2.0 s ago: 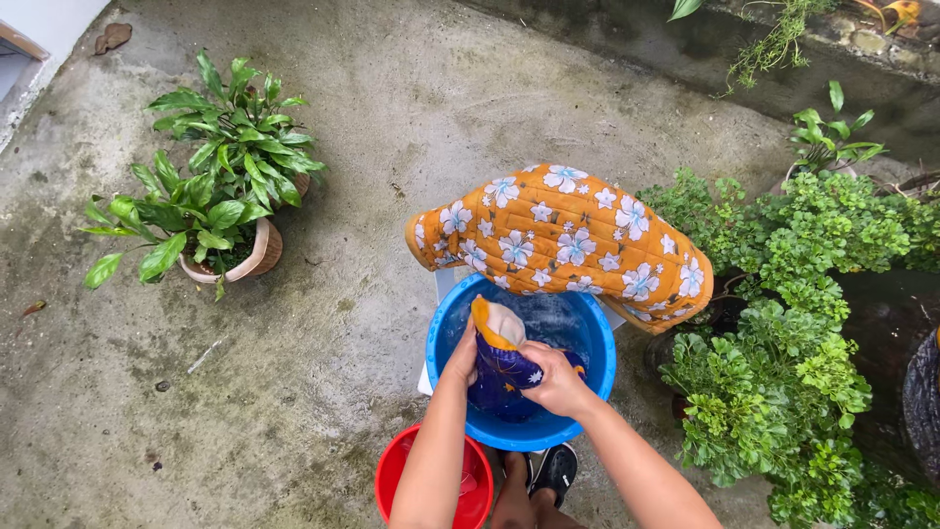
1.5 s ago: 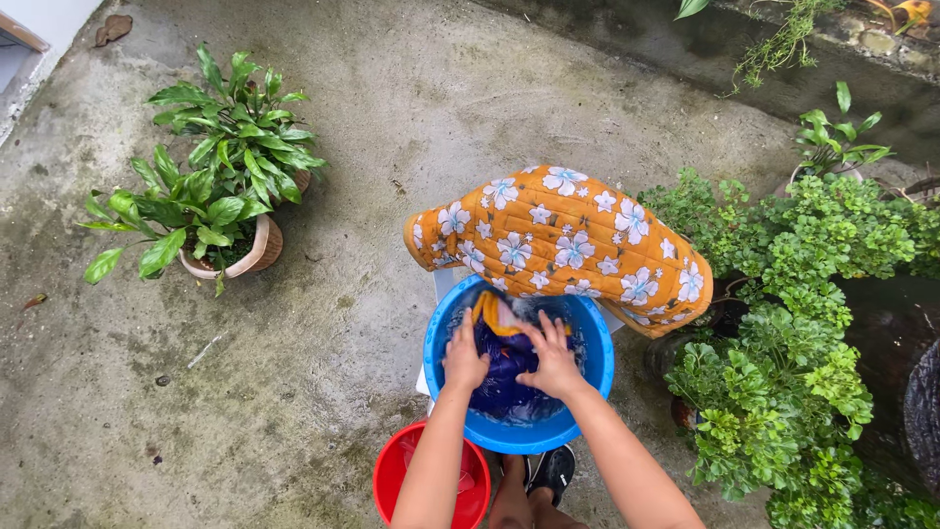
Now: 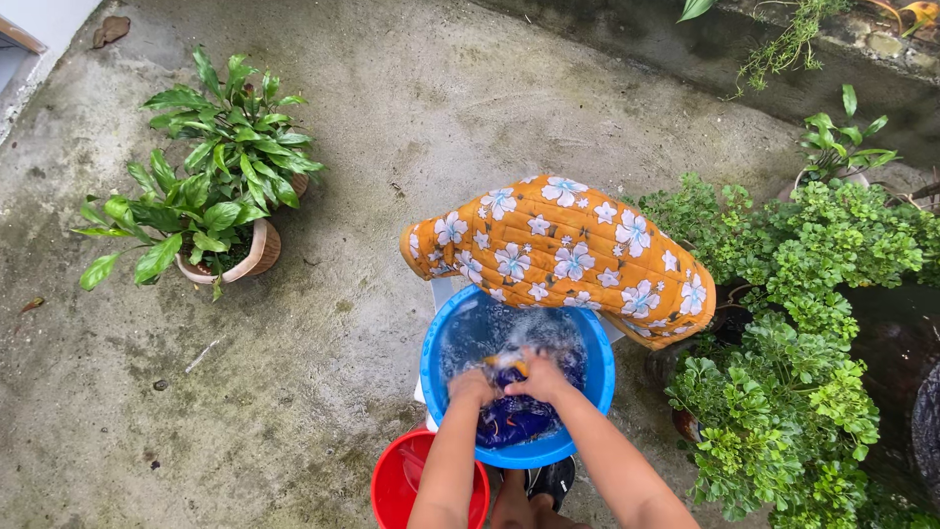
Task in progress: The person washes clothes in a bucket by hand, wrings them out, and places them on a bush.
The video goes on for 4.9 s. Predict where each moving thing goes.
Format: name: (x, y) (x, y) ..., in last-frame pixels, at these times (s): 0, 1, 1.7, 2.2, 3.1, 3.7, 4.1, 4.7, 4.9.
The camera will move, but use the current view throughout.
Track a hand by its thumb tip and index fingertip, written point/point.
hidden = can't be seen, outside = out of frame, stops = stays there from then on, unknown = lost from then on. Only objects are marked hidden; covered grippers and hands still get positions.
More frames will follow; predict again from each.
navy space-print quilted cover with orange trim: (514, 403) (517, 374) (510, 309) (497, 285) (566, 241) (552, 246) (568, 241) stops
left hand: (503, 391)/(485, 367) (522, 329)/(525, 331) (495, 416)/(470, 365) (422, 360)/(417, 323) (489, 273)/(454, 219) (693, 339)/(712, 273) outside outside outside
right hand: (510, 388)/(519, 346) (510, 410)/(516, 319) (545, 345)/(545, 304) (584, 264)/(584, 233) (653, 276)/(666, 271) (770, 321)/(846, 307) outside outside outside

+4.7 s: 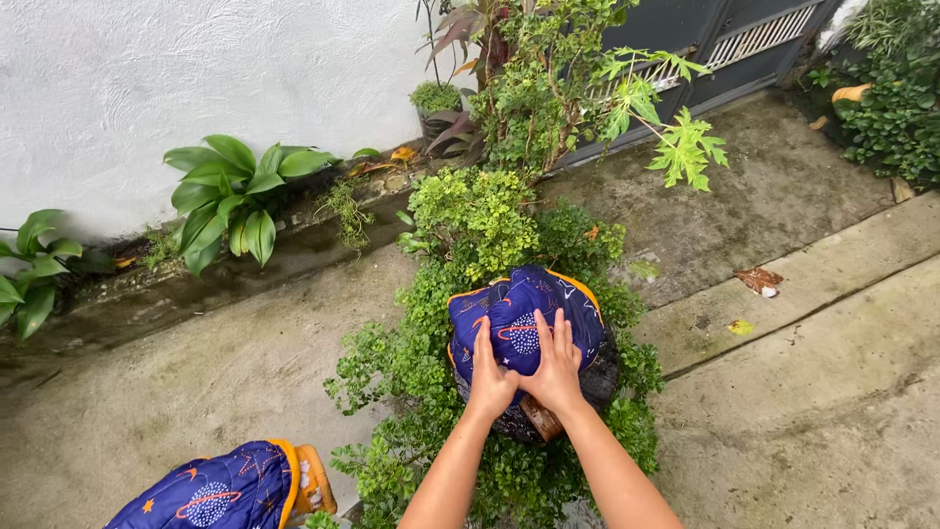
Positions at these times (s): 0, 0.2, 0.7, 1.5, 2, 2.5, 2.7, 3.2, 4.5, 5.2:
navy space-print quilted cover with orange trim: (535, 317) (533, 317) (441, 348) outside outside outside outside outside outside outside
left hand: (509, 369)/(481, 317) (518, 364)/(491, 316) (382, 398)/(372, 356) outside outside outside outside outside outside outside
right hand: (510, 378)/(537, 309) (521, 364)/(539, 316) (477, 393)/(475, 359) outside outside outside outside outside outside outside

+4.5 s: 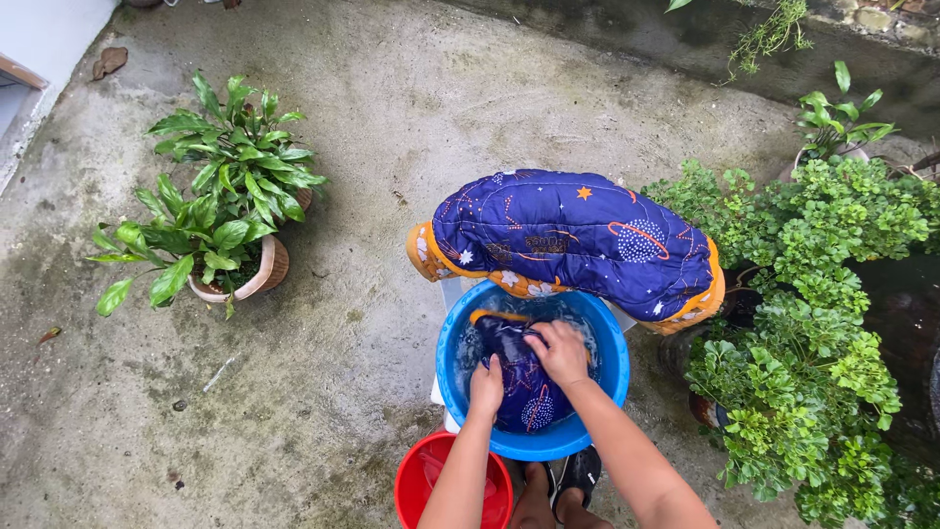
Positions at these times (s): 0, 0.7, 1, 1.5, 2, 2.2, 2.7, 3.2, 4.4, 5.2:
navy space-print quilted cover with orange trim: (521, 375) (533, 379) (527, 370) (513, 348) (531, 352) (544, 351) (550, 342) (550, 339) (504, 318) (531, 309)
left hand: (495, 352)/(491, 352) (515, 371)/(499, 349) (515, 350)/(506, 343) (529, 418)/(486, 336) (562, 402)/(527, 330) (575, 412)/(538, 344) (560, 476)/(451, 333) (562, 420)/(540, 366) (546, 375)/(532, 339) (463, 304)/(488, 274)
right hand: (524, 340)/(533, 326) (542, 376)/(549, 359) (531, 353)/(537, 345) (531, 356)/(521, 343) (560, 419)/(565, 301) (548, 434)/(523, 351) (555, 397)/(551, 326) (558, 385)/(545, 321) (515, 407)/(520, 372) (585, 343)/(598, 307)

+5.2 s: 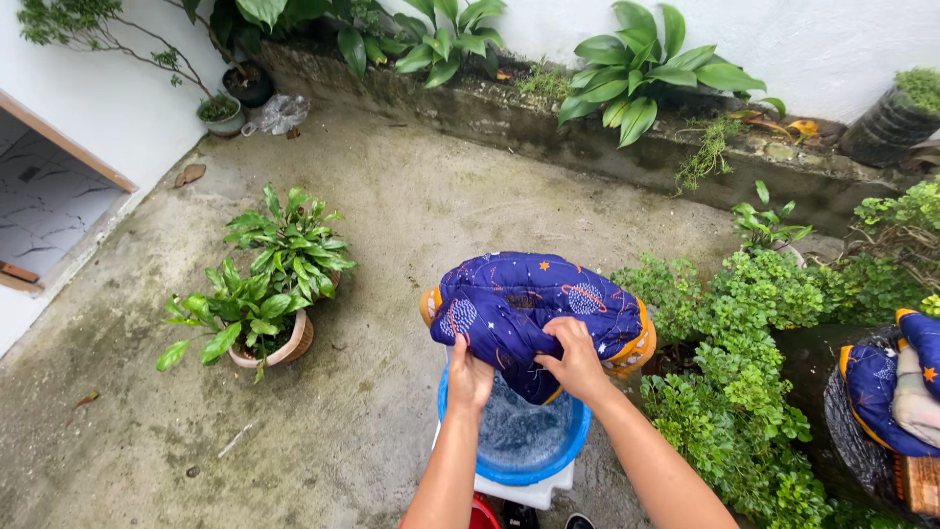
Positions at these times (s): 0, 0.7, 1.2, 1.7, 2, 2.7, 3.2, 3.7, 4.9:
navy space-print quilted cover with orange trim: (504, 338) (523, 374) (541, 335) (550, 297) (544, 293) stops
navy space-print quilted cover with orange trim: (922, 338) (922, 338) (922, 338) (922, 338) (922, 338) (922, 338) (922, 338) outside outside
left hand: (458, 335)/(477, 317) (495, 370)/(522, 333) (493, 362)/(477, 333) (499, 268)/(496, 241) (514, 306)/(508, 261) (569, 339)/(559, 287) (749, 413)/(760, 370) (919, 401)/(877, 347) outside
right hand: (540, 359)/(545, 332) (556, 349)/(538, 336) (618, 321)/(602, 294) (620, 265)/(622, 243) (587, 300)/(597, 277) (594, 332)/(619, 297) (801, 415)/(845, 389) outside outside

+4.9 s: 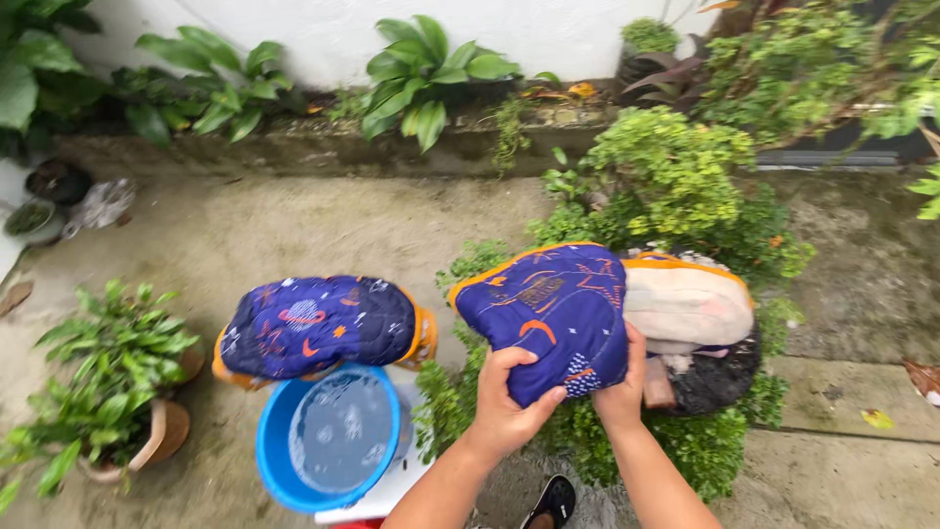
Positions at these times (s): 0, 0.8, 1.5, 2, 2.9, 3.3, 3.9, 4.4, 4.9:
navy space-print quilted cover with orange trim: (546, 316) (345, 449) (382, 451) (368, 435) (364, 437) (370, 438) (375, 448) (365, 447) (384, 446)
left hand: (559, 389)/(528, 359) (306, 482)/(286, 445) (353, 464)/(346, 436) (308, 419)/(306, 412) (319, 453)/(296, 423) (353, 460)/(317, 416) (331, 423)/(321, 422) (325, 423)/(343, 426) (348, 457)/(320, 417)
right hand: (592, 351)/(613, 323) (364, 419)/(359, 402) (377, 456)/(361, 415) (362, 439)/(344, 427) (377, 464)/(355, 429) (356, 446)/(357, 389) (355, 439)/(367, 409) (319, 436)/(339, 423) (378, 431)/(375, 392)

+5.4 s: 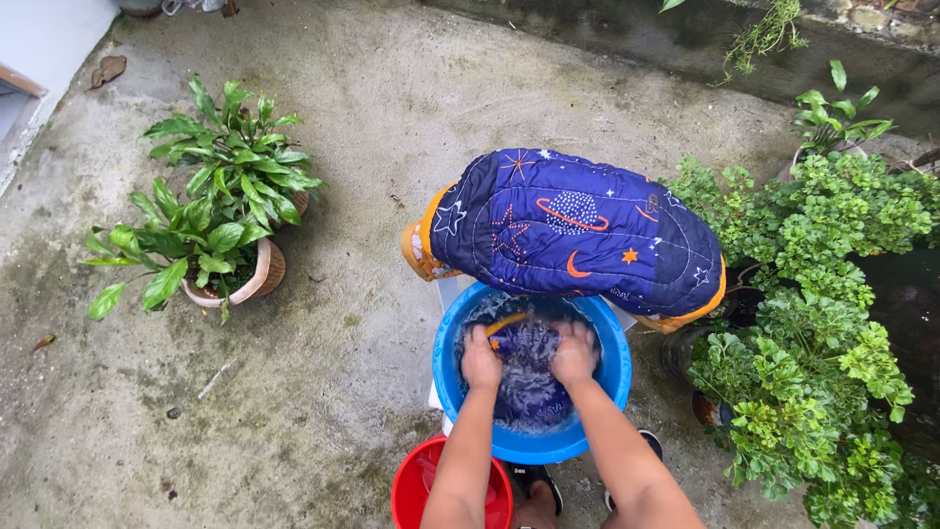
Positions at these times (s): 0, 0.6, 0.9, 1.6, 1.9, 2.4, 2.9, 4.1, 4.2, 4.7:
navy space-print quilted cover with orange trim: (529, 370) (539, 398) (564, 444) (519, 368) (520, 376) (550, 434) (620, 493) (562, 330) (540, 315) (560, 364)
left hand: (492, 351)/(485, 331) (504, 437)/(490, 397) (500, 487)/(496, 433) (501, 371)/(503, 346) (509, 383)/(493, 359) (546, 430)/(513, 407) (635, 485)/(427, 337) (473, 311)/(450, 278) (480, 314)/(456, 288) (478, 387)/(502, 356)
right hand: (553, 366)/(557, 333) (578, 398)/(585, 366) (607, 433)/(626, 376) (542, 368)/(527, 352) (535, 368)/(528, 354) (591, 443)/(575, 388) (595, 483)/(600, 352) (641, 359)/(649, 329) (632, 357)/(620, 348) (612, 330)/(556, 325)

